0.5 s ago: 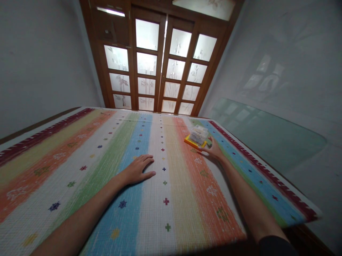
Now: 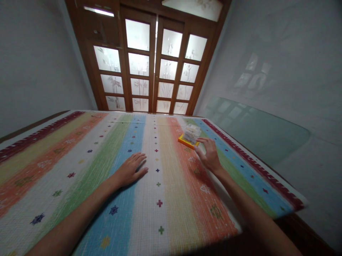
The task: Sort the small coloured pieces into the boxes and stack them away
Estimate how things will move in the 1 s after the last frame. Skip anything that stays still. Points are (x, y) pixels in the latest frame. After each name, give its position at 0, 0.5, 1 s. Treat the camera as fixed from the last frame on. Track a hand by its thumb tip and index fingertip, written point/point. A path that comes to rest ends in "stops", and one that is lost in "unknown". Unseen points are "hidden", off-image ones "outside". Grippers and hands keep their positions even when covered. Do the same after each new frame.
left hand: (147, 170)/(148, 160) (144, 174)/(146, 162) (145, 179)/(148, 163)
right hand: (195, 146)/(194, 141) (161, 174)/(159, 160) (159, 178)/(159, 162)

